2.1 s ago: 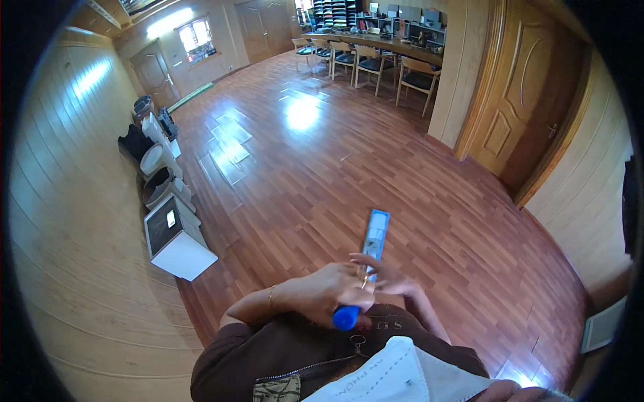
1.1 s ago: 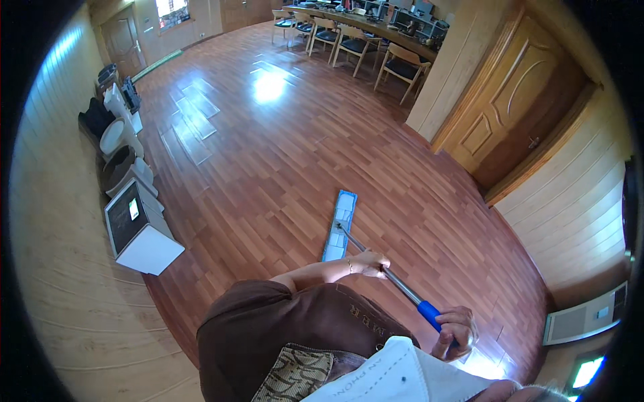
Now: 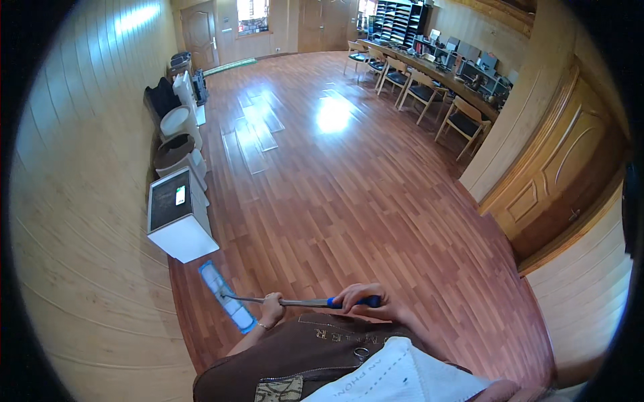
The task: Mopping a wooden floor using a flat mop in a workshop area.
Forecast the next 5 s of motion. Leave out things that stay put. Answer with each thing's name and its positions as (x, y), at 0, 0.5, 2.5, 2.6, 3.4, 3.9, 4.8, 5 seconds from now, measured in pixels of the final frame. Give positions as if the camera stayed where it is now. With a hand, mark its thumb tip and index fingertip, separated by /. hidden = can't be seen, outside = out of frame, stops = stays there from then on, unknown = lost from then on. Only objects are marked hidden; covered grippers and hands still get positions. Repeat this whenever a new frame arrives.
blue flat mop with metal handle: (282, 303) (312, 286) (299, 236) (296, 236) (336, 214) (393, 218) (336, 181) (312, 178)
left hand: (284, 301)/(282, 301) (321, 295)/(315, 292) (299, 252)/(297, 251) (297, 253)/(294, 252) (333, 236)/(334, 236) (395, 256)/(392, 250) (341, 206)/(337, 205) (316, 201)/(312, 200)
right hand: (354, 314)/(350, 311) (405, 312)/(399, 308) (360, 255)/(361, 252) (357, 254)/(358, 251) (404, 226)/(403, 231) (417, 241)/(421, 242) (363, 192)/(365, 190) (342, 188)/(341, 188)

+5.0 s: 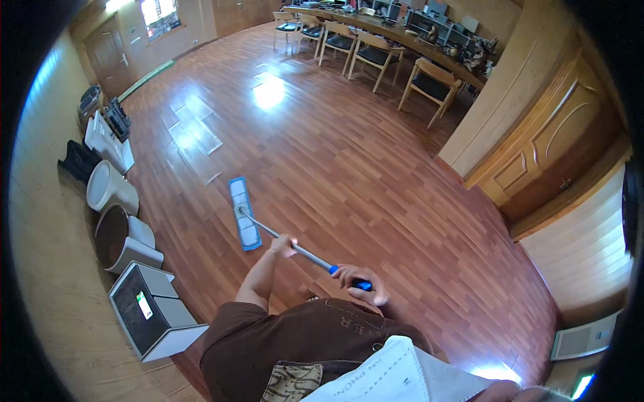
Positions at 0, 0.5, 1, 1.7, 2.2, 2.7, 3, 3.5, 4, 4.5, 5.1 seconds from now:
blue flat mop with metal handle: (292, 245) (269, 272) (328, 269) (397, 303) (367, 289) (407, 292) (446, 324) (448, 385) (460, 365) (466, 297) (420, 258)
left hand: (299, 250)/(294, 250) (271, 273)/(273, 271) (326, 271)/(324, 268) (379, 306)/(386, 294) (278, 276)/(259, 231) (358, 230)/(356, 206) (448, 277)/(450, 268) (450, 370)/(456, 375) (453, 369)/(459, 370) (466, 345)/(479, 342) (475, 332)/(477, 315)
right hand: (350, 293)/(349, 289) (340, 299)/(339, 296) (405, 339)/(408, 321) (379, 340)/(384, 323) (343, 289)/(346, 287) (372, 287)/(376, 286) (414, 315)/(415, 317) (432, 374)/(433, 382) (446, 357)/(446, 359) (442, 291)/(443, 290) (388, 256)/(388, 255)

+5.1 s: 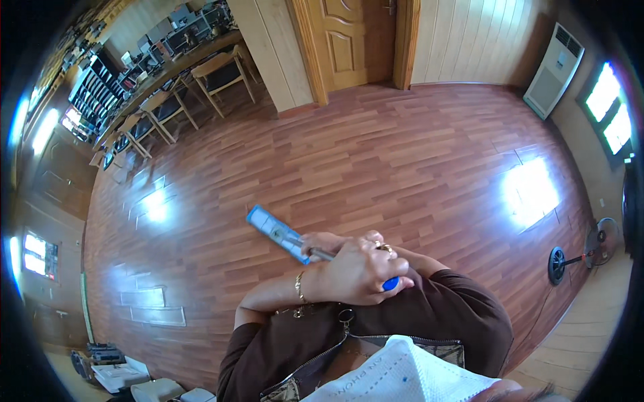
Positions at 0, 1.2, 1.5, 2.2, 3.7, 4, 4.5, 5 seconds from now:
blue flat mop with metal handle: (315, 251) (461, 183) (476, 203) (431, 165) (327, 183) (341, 178) (306, 152) (247, 167)
left hand: (407, 288)/(389, 277) (462, 196)/(465, 180) (465, 203)/(466, 194) (443, 195)/(440, 184) (345, 215)/(330, 210) (322, 199)/(317, 193) (278, 167)/(274, 162) (242, 177)/(238, 170)
right hand: (310, 255)/(310, 253) (444, 199)/(448, 198) (460, 212)/(464, 214) (416, 177)/(421, 173) (331, 192)/(334, 188) (345, 185)/(350, 182) (312, 167)/(317, 163) (255, 186)/(259, 181)

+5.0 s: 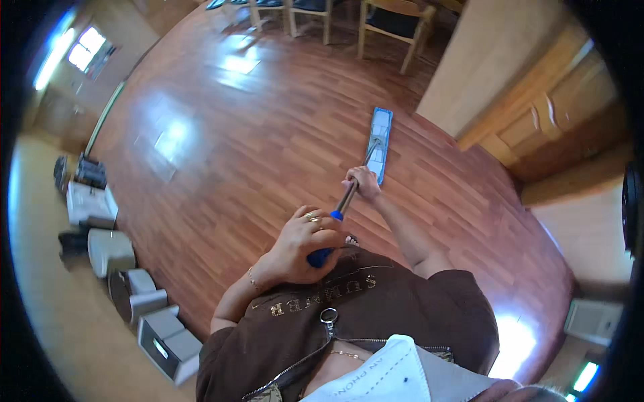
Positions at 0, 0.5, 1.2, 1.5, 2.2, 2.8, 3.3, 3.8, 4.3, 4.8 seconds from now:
blue flat mop with metal handle: (354, 185) (307, 217) (301, 231) (290, 226) (231, 287) (248, 250) (331, 194) (392, 202) (374, 150) (323, 94)
left hand: (337, 251)/(340, 245) (385, 318)/(364, 303) (350, 239)/(344, 230) (334, 223)/(322, 223) (256, 273)/(252, 279) (275, 248)/(269, 248) (349, 208)/(344, 202) (399, 225)/(396, 221) (390, 176)/(386, 175) (348, 121)/(340, 120)
right hand: (345, 184)/(352, 182) (313, 223)/(309, 214) (401, 356)/(389, 322) (399, 365)/(385, 331) (263, 293)/(263, 295) (295, 264)/(292, 261) (391, 320)/(382, 296) (392, 317)/(390, 315) (345, 202)/(362, 192) (309, 110)/(314, 110)

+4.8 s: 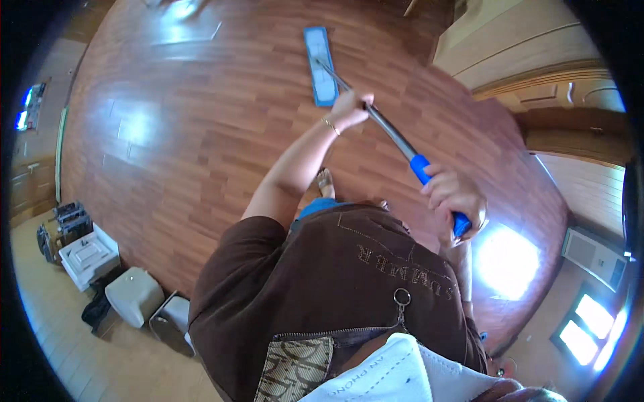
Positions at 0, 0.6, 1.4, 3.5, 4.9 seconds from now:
blue flat mop with metal handle: (364, 105) (298, 208) (351, 285) (287, 361) (373, 346)
left hand: (371, 111)/(362, 111) (301, 186)/(292, 190) (357, 259)/(348, 258) (294, 322)/(295, 326) (371, 311)/(370, 308)
right hand: (431, 206)/(440, 210) (406, 274)/(410, 272) (453, 366)/(454, 360) (320, 401)/(319, 396) outside

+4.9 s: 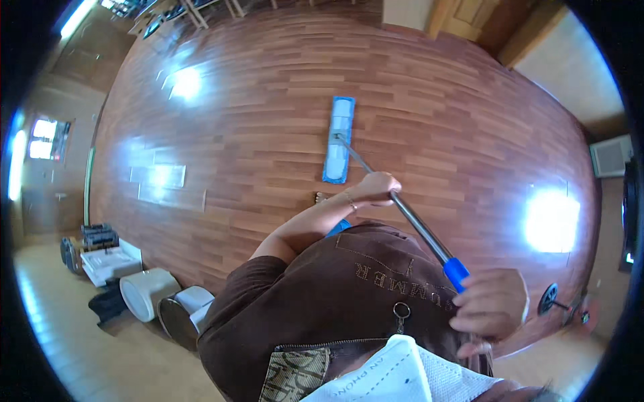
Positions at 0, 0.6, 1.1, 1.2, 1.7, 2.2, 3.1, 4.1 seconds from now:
blue flat mop with metal handle: (388, 192) (448, 254) (347, 222) (316, 219) (239, 240) (236, 231) (371, 223) (295, 203)
left hand: (391, 198)/(388, 196) (442, 265)/(442, 263) (366, 225)/(364, 220) (338, 217)/(332, 215) (258, 231)/(251, 230) (251, 217)/(250, 219) (389, 220)/(386, 215) (319, 198)/(314, 194)
right hand: (453, 351)/(456, 323) outside (432, 398)/(434, 374) (412, 375)/(404, 346) (281, 266)/(281, 266) (272, 252)/(275, 252) (328, 343)/(345, 329) (328, 302)/(332, 284)

